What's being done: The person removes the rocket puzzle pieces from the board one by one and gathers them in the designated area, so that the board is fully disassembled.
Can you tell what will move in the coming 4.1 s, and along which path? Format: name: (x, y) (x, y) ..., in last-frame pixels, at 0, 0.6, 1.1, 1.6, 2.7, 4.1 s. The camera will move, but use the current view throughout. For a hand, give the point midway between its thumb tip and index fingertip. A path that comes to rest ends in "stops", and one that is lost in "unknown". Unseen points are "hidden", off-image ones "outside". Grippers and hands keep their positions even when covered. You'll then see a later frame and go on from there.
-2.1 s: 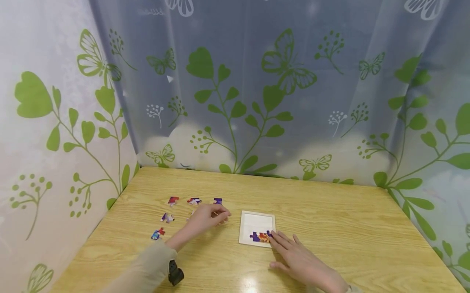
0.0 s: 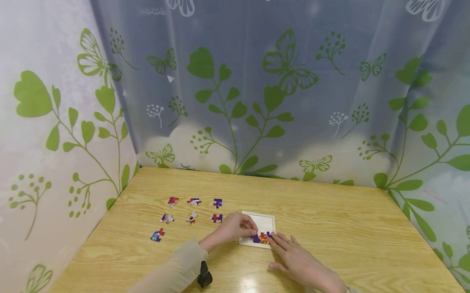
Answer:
purple and red-orange puzzle piece: (259, 238) (250, 225) (229, 217) (202, 217) (187, 237) (186, 237)
left hand: (256, 228) (247, 216) (227, 209) (201, 209) (188, 230) (230, 205)

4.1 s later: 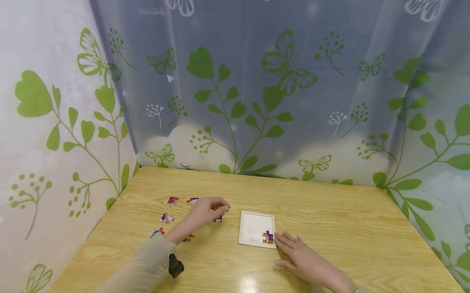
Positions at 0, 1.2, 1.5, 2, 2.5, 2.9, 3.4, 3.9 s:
purple and yellow corner puzzle piece: (268, 237) (268, 237) (268, 237) (269, 238) (267, 231) (255, 224) (232, 218) hidden
left hand: (230, 205) (266, 224) (267, 224) (267, 226) (265, 220) (254, 214) (232, 209) unknown

